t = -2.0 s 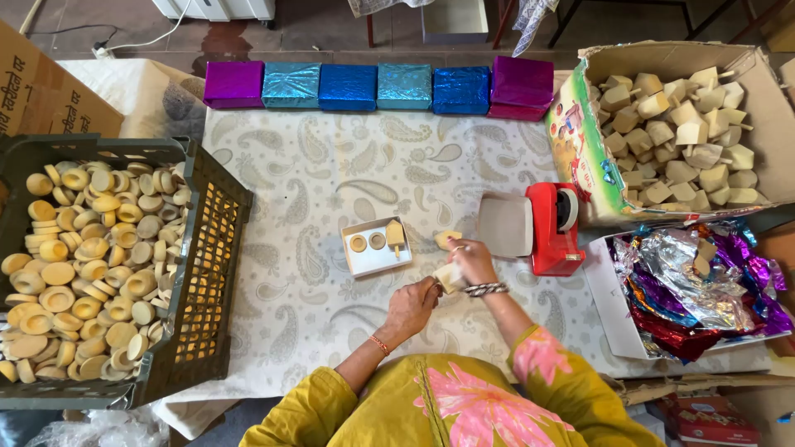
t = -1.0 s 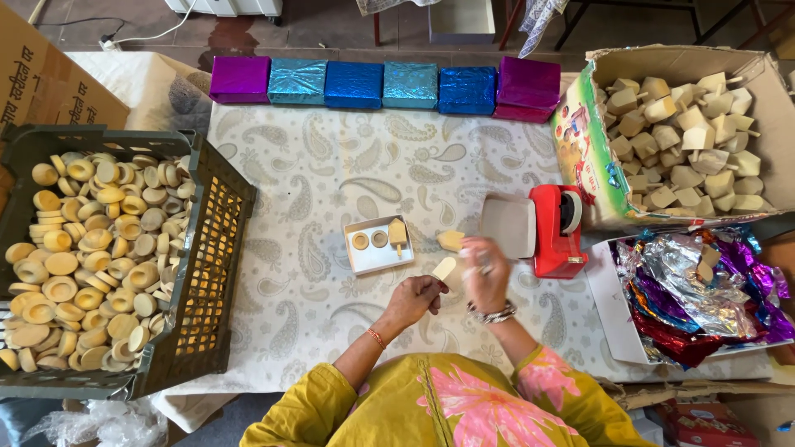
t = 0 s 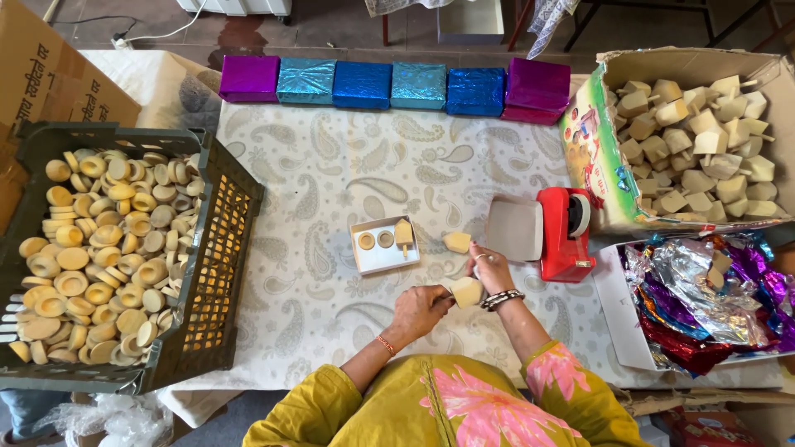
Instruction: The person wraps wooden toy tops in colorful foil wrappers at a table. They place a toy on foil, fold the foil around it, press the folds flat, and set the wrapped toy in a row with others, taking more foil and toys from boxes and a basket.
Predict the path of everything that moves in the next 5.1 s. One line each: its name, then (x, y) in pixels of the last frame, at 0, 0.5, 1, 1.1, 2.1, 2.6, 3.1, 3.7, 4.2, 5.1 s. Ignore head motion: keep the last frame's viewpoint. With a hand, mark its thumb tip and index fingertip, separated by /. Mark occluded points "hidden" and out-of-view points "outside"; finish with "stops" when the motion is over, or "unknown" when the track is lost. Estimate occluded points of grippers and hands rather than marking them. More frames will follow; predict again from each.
wooden toy top: (466, 292) (393, 237) (379, 233) (381, 233) stops
wooden toy top: (458, 242) (458, 242) (458, 242) (458, 242) (458, 242) (458, 242) (450, 244) (439, 267) (442, 273) (450, 284)
small white cloth: (476, 273) (484, 294) (485, 297) (482, 297) (482, 300) (481, 300) (452, 256) (447, 290) (434, 272) (472, 269)
left hand: (452, 302)/(451, 301) (391, 253)/(385, 253) (381, 248)/(375, 248) (382, 248)/(376, 249) (387, 250)/(382, 255) (389, 250)/(381, 254) (410, 289)/(410, 286) (432, 288)/(438, 294) (433, 295)/(432, 304) (437, 300)/(443, 306)
right hand: (471, 244)/(468, 267) (478, 271)/(480, 289) (477, 269)/(480, 288) (477, 269)/(479, 289) (476, 271)/(478, 288) (475, 272)/(478, 289) (447, 250)/(454, 226) (439, 270)/(439, 265) (440, 259)/(449, 247) (483, 231)/(473, 253)

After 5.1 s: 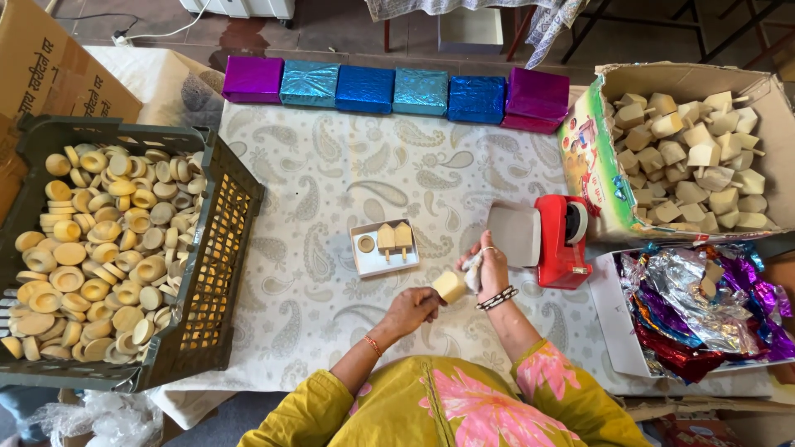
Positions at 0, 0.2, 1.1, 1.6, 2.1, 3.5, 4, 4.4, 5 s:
wooden toy top: (450, 286) hidden hidden (451, 293) hidden (367, 239) stops
small white cloth: (472, 271) (466, 272) (439, 280) (462, 283) hidden (470, 304) stops
left hand: (437, 301)/(443, 307) (435, 297)/(433, 307) (436, 304)/(438, 307) (448, 307)/(457, 317) (441, 306)/(443, 311) (370, 253)/(361, 259) stops
right hand: (484, 234)/(473, 255) (437, 264)/(437, 266) (430, 271)/(438, 269) (459, 248)/(454, 267) (432, 267)/(437, 269) (460, 276)/(466, 288) stops

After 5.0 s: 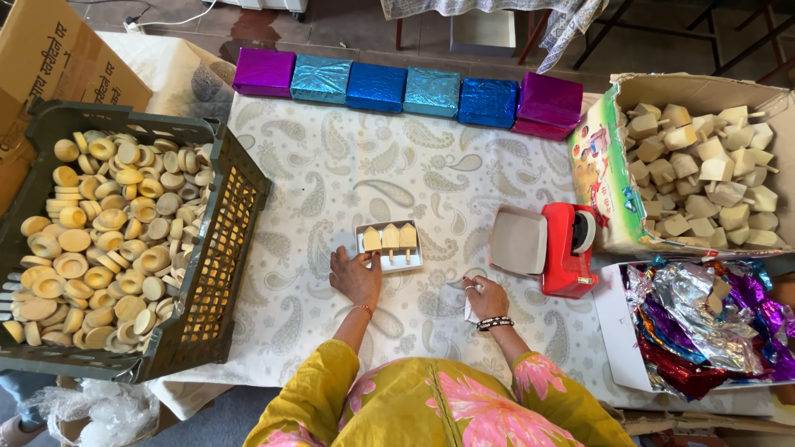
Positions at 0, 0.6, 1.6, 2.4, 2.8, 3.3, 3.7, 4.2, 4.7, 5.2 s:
small white cloth: (472, 308) (472, 308) (471, 307) (500, 297) (486, 311) (493, 295) (486, 288) (478, 280) (466, 277) (512, 279)
orange printed box lid: (518, 241) (518, 241) (518, 241) (461, 253) (426, 284) (442, 296) (458, 294) (448, 298) (445, 300) (433, 278)
left hand: (378, 256)/(370, 259) (378, 258)/(371, 261) (331, 285)/(334, 285) (346, 283)/(349, 278) (398, 287)/(399, 264) (422, 302)/(425, 289) (429, 302)/(430, 296) (425, 299)/(430, 293) (430, 306)/(429, 294) (408, 292)/(408, 268)
right hand: (464, 279)/(470, 290) (464, 279)/(469, 290) (464, 283)/(470, 288) (490, 268)/(489, 267) (471, 283)/(466, 279) (486, 266)/(484, 262) (417, 304)/(423, 287) (479, 274)/(477, 260) (466, 280)/(463, 267) (462, 270)/(465, 263)

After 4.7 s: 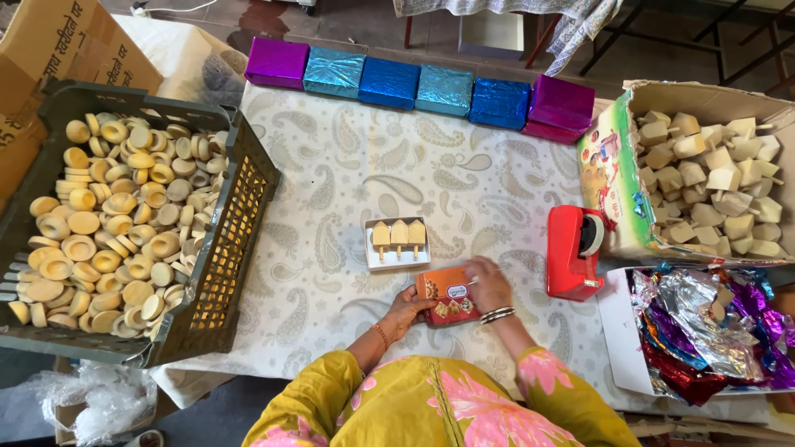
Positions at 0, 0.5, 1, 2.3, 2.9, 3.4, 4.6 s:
small white cloth: (471, 273) (517, 278) stops
orange printed box lid: (448, 296) (438, 273) (399, 237) stops
left hand: (434, 301)/(433, 290) (414, 286)/(414, 262) (375, 239)/(362, 223) (370, 238)/(356, 216) (370, 236)/(363, 223) (369, 244)/(365, 235) (324, 275)/(329, 271)
right hand: (471, 276)/(468, 263) (468, 266)/(470, 259) (430, 229)/(428, 226) (427, 235)/(430, 216) (427, 233)/(425, 220) (429, 239)/(429, 232) (490, 291)/(497, 267)

